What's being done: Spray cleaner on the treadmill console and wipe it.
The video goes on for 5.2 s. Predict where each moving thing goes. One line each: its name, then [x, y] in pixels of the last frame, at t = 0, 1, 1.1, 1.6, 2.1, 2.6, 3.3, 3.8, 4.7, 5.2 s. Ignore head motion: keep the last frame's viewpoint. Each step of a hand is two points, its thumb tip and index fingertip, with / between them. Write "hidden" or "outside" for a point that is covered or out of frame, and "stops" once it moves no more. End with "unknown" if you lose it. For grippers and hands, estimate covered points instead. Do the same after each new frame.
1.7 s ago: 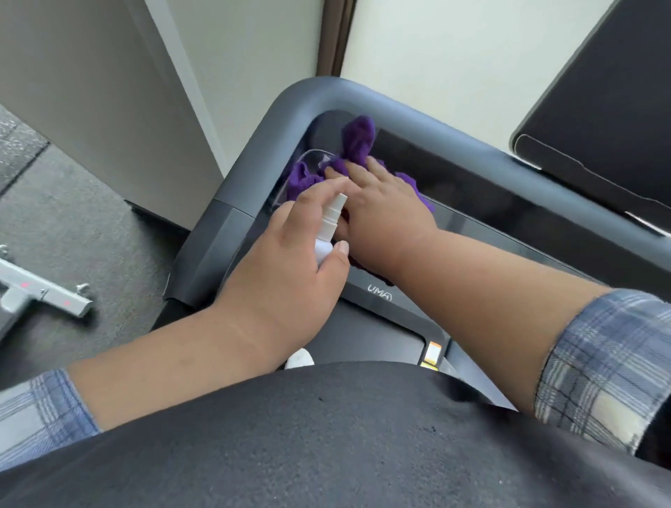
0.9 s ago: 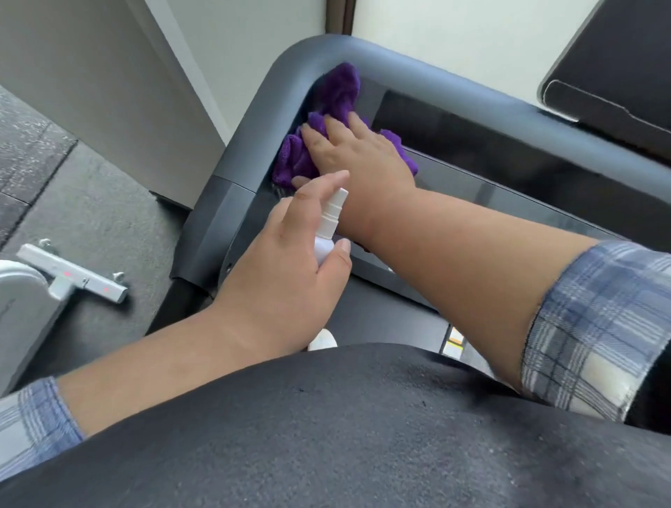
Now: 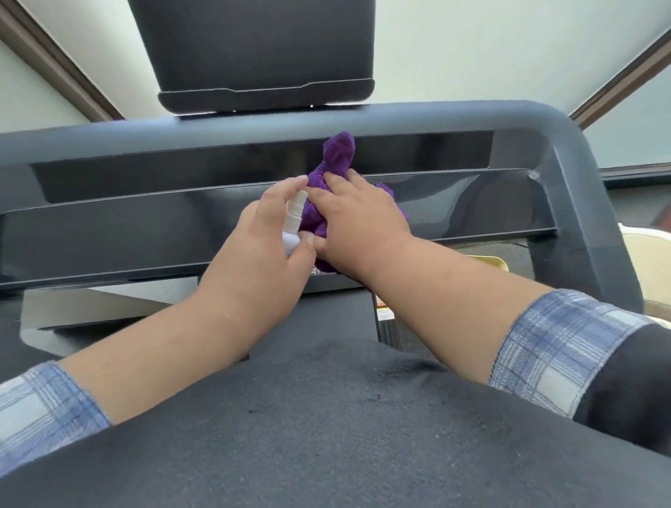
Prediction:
small white spray bottle: [290, 237] [419, 232] [395, 238] [421, 236] [390, 255] [234, 296] outside outside [112, 214] hidden
purple microfiber cloth: [333, 189] [462, 186] [427, 187] [457, 190] [464, 194] [306, 197] [61, 217] [91, 234] [189, 193] [356, 206]
left hand: [313, 234]/[307, 174] [436, 233]/[438, 175] [411, 238]/[411, 181] [437, 238]/[445, 179] [407, 255]/[409, 196] [257, 291]/[240, 232] [21, 335]/outside outside [103, 233]/[111, 183] [249, 221]/[257, 185]
right hand: [298, 230]/[309, 189] [438, 210]/[451, 164] [401, 217]/[412, 167] [443, 215]/[451, 174] [443, 204]/[465, 164] [282, 219]/[302, 173] [51, 262]/[51, 213] [63, 217]/[52, 192] [163, 155]/[162, 127] [348, 172]/[347, 144]

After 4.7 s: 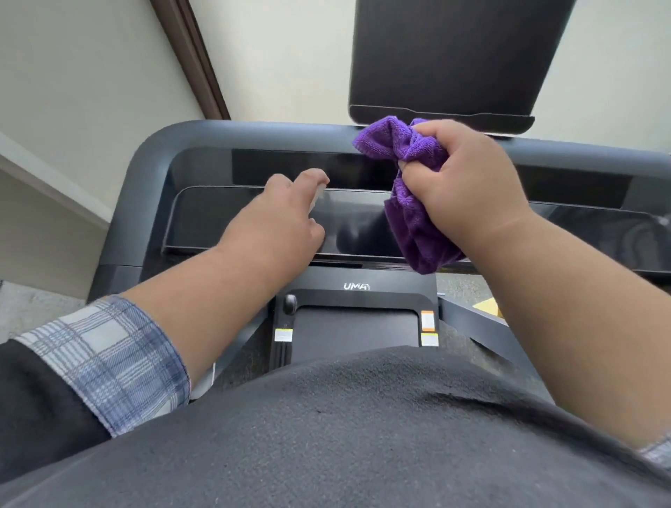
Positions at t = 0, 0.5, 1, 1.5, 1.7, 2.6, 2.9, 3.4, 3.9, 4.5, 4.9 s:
small white spray bottle: [316, 200] hidden hidden hidden hidden [553, 291] [504, 273] [377, 292] [284, 306] [304, 295] [238, 296]
purple microfiber cloth: [409, 191] [536, 223] outside outside outside [595, 215] [543, 212] [418, 202] [304, 195] [391, 204] [252, 187]
left hand: [306, 215]/[321, 174] [419, 224]/[428, 193] [566, 231]/[591, 197] [590, 236]/[603, 211] [605, 235]/[624, 202] [554, 297]/[584, 250] [506, 279]/[528, 232] [381, 295]/[402, 245] [297, 308]/[305, 256] [317, 295]/[325, 245] [250, 296]/[245, 244]
right hand: [407, 156]/[402, 132] [543, 192]/[535, 169] outside outside outside [569, 239]/[576, 194] [520, 232]/[528, 192] [393, 227]/[408, 186] [277, 229]/[290, 186] [368, 222]/[389, 187] [221, 203]/[236, 169]

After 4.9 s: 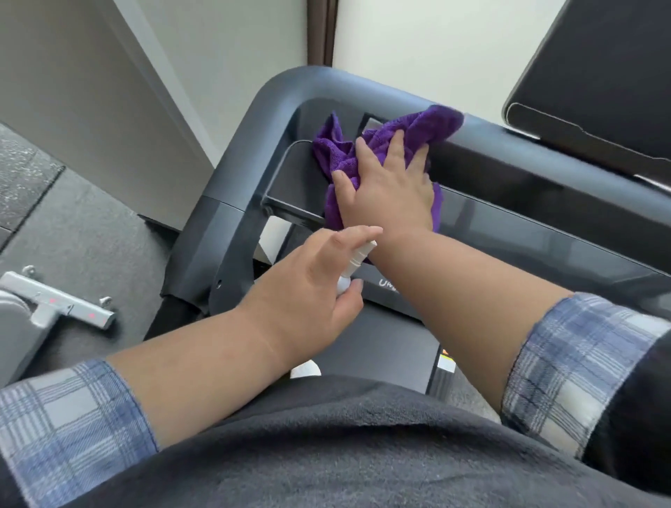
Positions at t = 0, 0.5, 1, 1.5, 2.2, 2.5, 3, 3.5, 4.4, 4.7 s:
small white spray bottle: [344, 280] [323, 264] [286, 272] [303, 256] [339, 268] [412, 278] [582, 347] outside outside outside
purple microfiber cloth: [375, 162] [315, 159] [317, 148] [331, 175] [334, 165] [397, 182] [556, 244] outside outside outside
left hand: [353, 284]/[373, 229] [337, 266]/[348, 207] [302, 270]/[305, 210] [320, 258]/[322, 197] [354, 270]/[368, 211] [432, 282]/[445, 225] [590, 352]/[632, 300] outside outside outside
right hand: [340, 171]/[363, 138] [296, 196]/[300, 173] [281, 173]/[299, 154] [315, 199]/[322, 167] [297, 196]/[312, 169] [373, 213]/[379, 182] [532, 266]/[537, 240] outside outside outside

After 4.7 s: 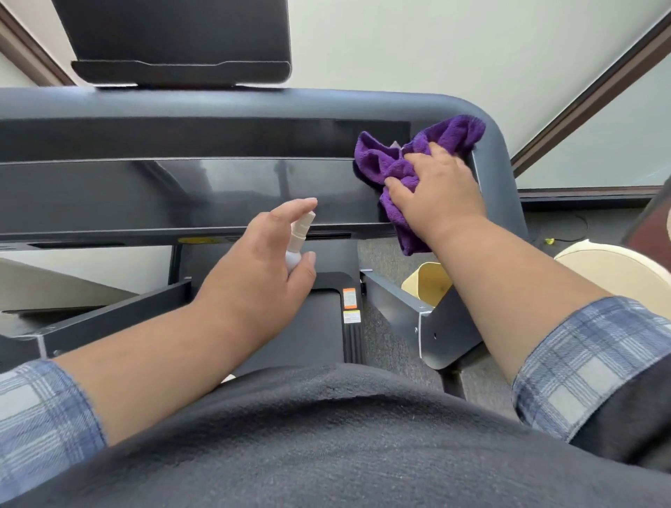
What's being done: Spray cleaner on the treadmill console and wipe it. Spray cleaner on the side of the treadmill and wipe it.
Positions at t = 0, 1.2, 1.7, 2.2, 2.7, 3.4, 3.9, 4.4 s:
small white spray bottle: [292, 256] outside outside [33, 251] [218, 231] [306, 172] [355, 22] hidden
purple microfiber cloth: [407, 172] [32, 167] outside [86, 165] [311, 171] [383, 167] [494, 109] outside
left hand: [309, 257]/[312, 202] outside outside [63, 251]/[34, 189] [243, 235]/[244, 176] [333, 183]/[357, 103] [400, 52]/outside unknown
right hand: [391, 178]/[409, 154] outside/[29, 159] outside [72, 204]/[94, 184] [297, 185]/[312, 166] [382, 146]/[386, 142] [527, 65]/[546, 54] outside

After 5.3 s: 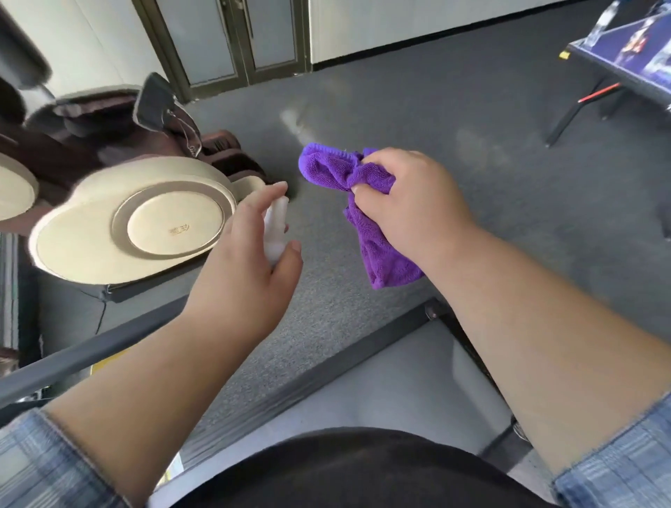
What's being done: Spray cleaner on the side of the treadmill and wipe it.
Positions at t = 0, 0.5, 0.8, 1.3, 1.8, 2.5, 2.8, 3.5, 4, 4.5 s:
small white spray bottle: [274, 243] [333, 181] [387, 136] [397, 77] [325, 48] [215, 15] [174, 14] [119, 75] [63, 167] outside
purple microfiber cloth: [365, 209] [417, 183] [444, 134] [439, 83] [356, 57] [242, 27] [192, 23] [106, 78] [36, 168] outside
left hand: [294, 244]/[283, 192] [351, 185]/[350, 140] [400, 138]/[394, 101] [407, 77]/[404, 45] [334, 48]/[330, 22] [224, 15]/outside [182, 10]/outside [114, 73]/[85, 53] [54, 160]/[17, 154] outside
right hand: [356, 183]/[354, 168] [418, 162]/[417, 150] [442, 118]/[439, 111] [433, 66]/[429, 62] [351, 42]/[349, 36] [233, 13]/[228, 8] [182, 13]/[178, 11] [90, 72]/[84, 70] [13, 167]/outside outside

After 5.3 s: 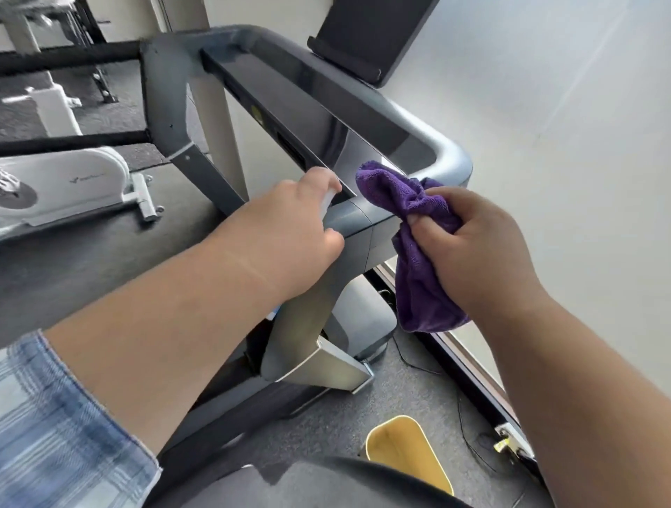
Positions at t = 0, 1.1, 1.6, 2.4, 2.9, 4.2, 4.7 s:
small white spray bottle: [326, 205] [227, 276] [261, 280] [186, 298] [176, 308] [196, 332] [161, 331]
purple microfiber cloth: [413, 243] [336, 220] [424, 193] [342, 226] [311, 248] [387, 213] [312, 252]
left hand: [330, 219]/[336, 178] [257, 268]/[250, 201] [291, 276]/[284, 212] [213, 283]/[201, 220] [210, 290]/[195, 221] [233, 320]/[225, 247] [196, 320]/[192, 249]
right hand: [414, 212]/[404, 197] [238, 264]/[242, 260] [420, 169]/[420, 176] [330, 190]/[348, 200] [203, 273]/[215, 270] [387, 183]/[397, 195] [208, 282]/[224, 277]

